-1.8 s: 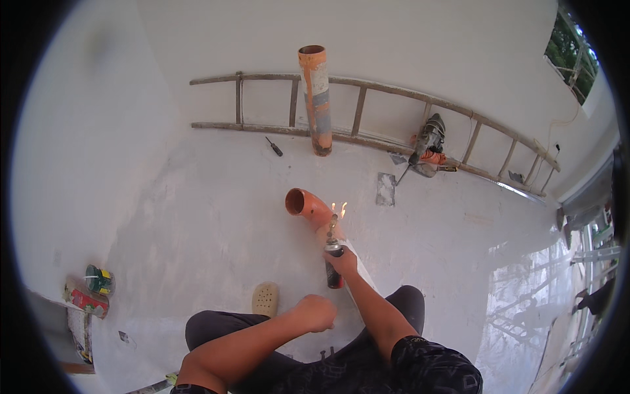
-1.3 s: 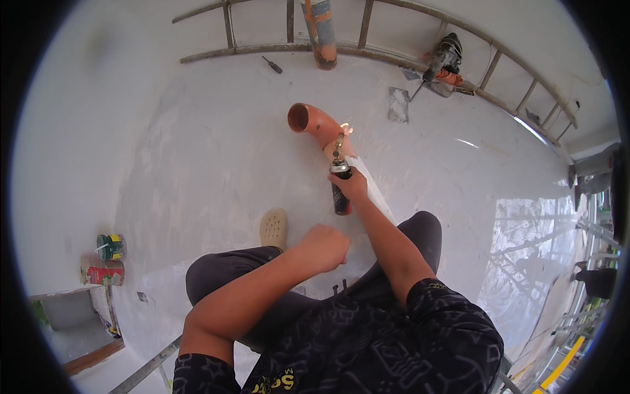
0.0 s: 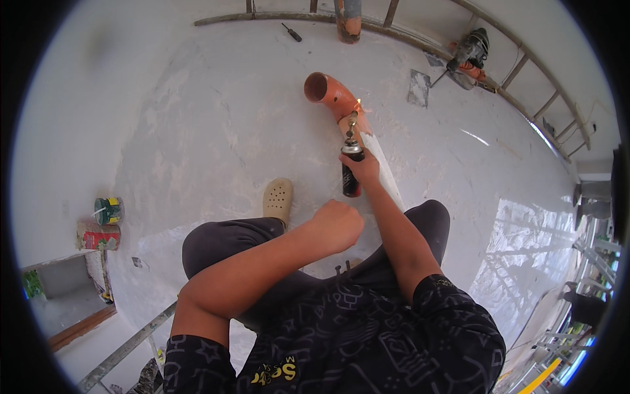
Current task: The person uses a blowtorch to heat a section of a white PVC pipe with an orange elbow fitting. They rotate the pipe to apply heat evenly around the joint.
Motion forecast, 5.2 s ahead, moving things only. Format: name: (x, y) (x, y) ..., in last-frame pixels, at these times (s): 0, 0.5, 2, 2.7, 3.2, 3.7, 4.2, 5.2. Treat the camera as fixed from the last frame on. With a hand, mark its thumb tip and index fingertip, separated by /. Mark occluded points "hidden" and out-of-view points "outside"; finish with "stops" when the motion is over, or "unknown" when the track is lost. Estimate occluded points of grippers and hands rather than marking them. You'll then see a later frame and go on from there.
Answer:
blowtorch with black gas canister: (351, 161) (356, 156) (365, 159) (408, 152) (390, 150) (382, 144) (393, 142) (391, 159)
white PVC pipe with orange elbow: (386, 177) (386, 177) (386, 177) (388, 180) (378, 185) (373, 183) stops
left hand: (352, 244)/(343, 231) (345, 235)/(340, 234) (362, 262)/(361, 248) (396, 208)/(403, 196) (386, 216)/(392, 202) (381, 212)/(387, 198) (386, 211)/(391, 197) (377, 232)/(380, 217)
right hand: (339, 157)/(355, 151) (343, 153)/(358, 150) (358, 158)/(367, 149) (402, 159)/(404, 144) (384, 158)/(387, 143) (377, 153)/(378, 139) (389, 150)/(389, 137) (385, 163)/(387, 151)

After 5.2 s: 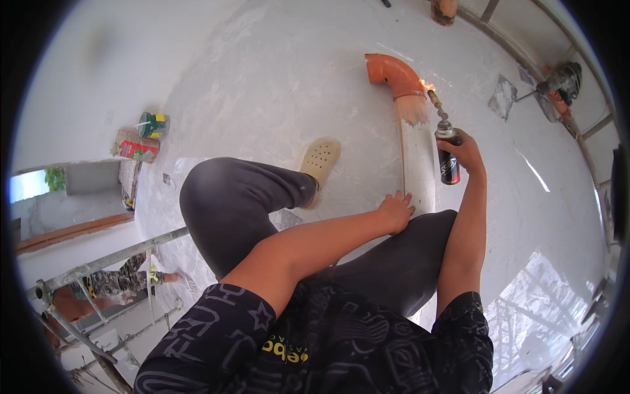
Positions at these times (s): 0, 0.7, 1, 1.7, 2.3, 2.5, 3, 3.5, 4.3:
blowtorch with black gas canister: (447, 142) (441, 165) (455, 157) (483, 153) (486, 157) (483, 156) (474, 150) (469, 147) (481, 149)
left hand: (399, 223)/(411, 206) (240, 293)/(220, 269) (273, 277)/(260, 273) (430, 338)/(437, 331) (443, 335)/(461, 322) (456, 327)/(468, 310) (399, 230)/(401, 208) (412, 225)/(409, 205) (415, 220)/(410, 201)
right hand: (439, 144)/(446, 132) (433, 167)/(442, 156) (448, 160)/(456, 146) (477, 158)/(482, 144) (481, 163)/(483, 148) (477, 164)/(480, 148) (467, 160)/(470, 142) (463, 158)/(468, 139) (475, 155)/(479, 142)

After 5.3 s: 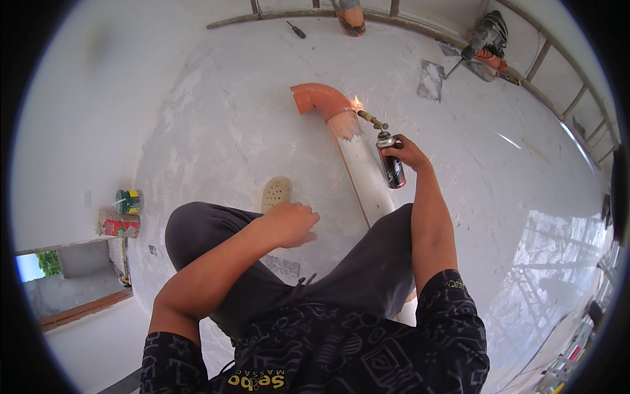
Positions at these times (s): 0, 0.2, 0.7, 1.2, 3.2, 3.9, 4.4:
blowtorch with black gas canister: (388, 149) (388, 146) (387, 142) (376, 142) (328, 156) (333, 158) (342, 161)
left hand: (312, 238)/(307, 225) (315, 235)/(309, 221) (314, 234)/(311, 218) (308, 238)/(303, 224) (301, 245)/(295, 230) (296, 252)/(291, 236) (296, 255)/(291, 239)
right hand: (384, 151)/(387, 140) (384, 148)/(387, 138) (382, 146)/(386, 133) (369, 151)/(377, 132) (321, 166)/(338, 147) (321, 166)/(342, 149) (330, 166)/(354, 153)

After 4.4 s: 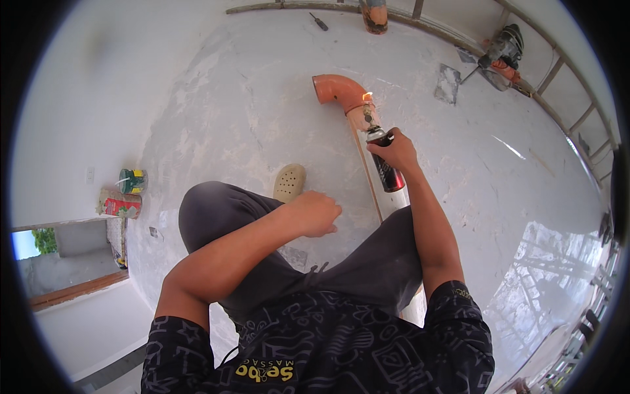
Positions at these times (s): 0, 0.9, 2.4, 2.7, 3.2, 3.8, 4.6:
blowtorch with black gas canister: (379, 145) (352, 153) (331, 100) (331, 99) (333, 97) (338, 99) (341, 99)
white PVC pipe with orange elbow: (393, 201) (393, 201) (382, 146) (382, 147) (391, 147) (399, 149) (400, 149)
left hand: (333, 232)/(328, 217) (280, 167)/(279, 157) (328, 45)/(340, 41) (327, 43)/(343, 40) (339, 41)/(357, 37) (352, 39)/(370, 36) (356, 36)/(374, 37)
right hand: (369, 148)/(390, 139) (339, 158)/(363, 145) (321, 99)/(339, 98) (322, 98)/(340, 96) (324, 96)/(342, 96) (328, 99)/(346, 99) (333, 101)/(347, 100)

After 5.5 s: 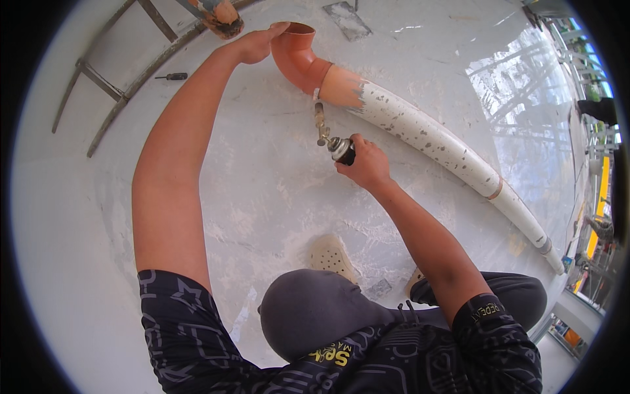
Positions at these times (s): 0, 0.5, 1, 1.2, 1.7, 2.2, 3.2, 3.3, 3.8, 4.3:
blowtorch with black gas canister: (344, 152) (343, 147) (342, 146) (336, 146) (330, 145) (358, 165) (321, 170) (320, 166) (319, 160) (326, 155)
white PVC pipe with orange elbow: (430, 138) (428, 134) (427, 134) (429, 135) (427, 136) (434, 148) (422, 162) (421, 157) (421, 150) (426, 153)
left hand: (265, 42)/(289, 22) (262, 41)/(289, 19) (262, 41)/(289, 19) (263, 41)/(289, 19) (262, 42)/(289, 21) (264, 62)/(271, 55) (247, 75)/(246, 62) (246, 68)/(249, 54) (248, 56)/(253, 46) (250, 58)/(254, 48)
right hand: (341, 165)/(353, 145) (341, 159)/(352, 140) (340, 159)/(351, 140) (335, 160)/(346, 140) (329, 160)/(340, 139) (352, 182)/(364, 156) (316, 187)/(331, 162) (315, 183)/(330, 158) (315, 176)/(330, 152) (319, 173)/(336, 146)

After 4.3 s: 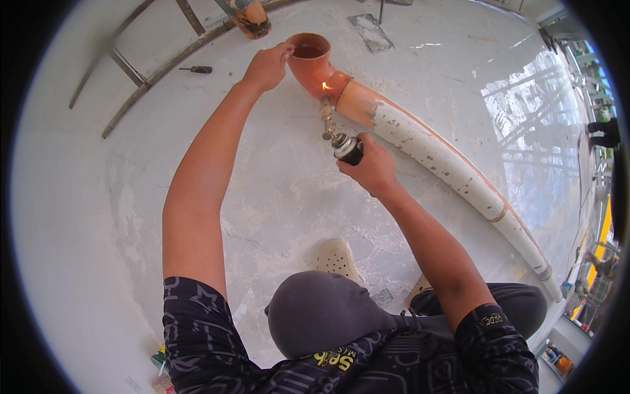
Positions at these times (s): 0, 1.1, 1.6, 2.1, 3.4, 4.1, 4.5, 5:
blowtorch with black gas canister: (348, 150) (350, 161) (351, 169) (360, 167) (356, 167) (345, 178) (351, 176) (352, 171)
white PVC pipe with orange elbow: (439, 157) (439, 165) (440, 166) (442, 169) (438, 176) (427, 184) stops
left hand: (286, 54)/(291, 46) (278, 63)/(285, 53) (282, 62)/(287, 54) (281, 67)/(286, 58) (263, 108)/(265, 98) (268, 125)/(267, 128) (268, 137)/(269, 141) (249, 126)/(265, 127)
right hand: (341, 165)/(359, 143) (342, 177)/(360, 154) (344, 183)/(361, 161) (352, 181)/(371, 155) (343, 180)/(365, 152) (334, 194)/(355, 162) (338, 189)/(359, 161) (341, 183)/(361, 158)

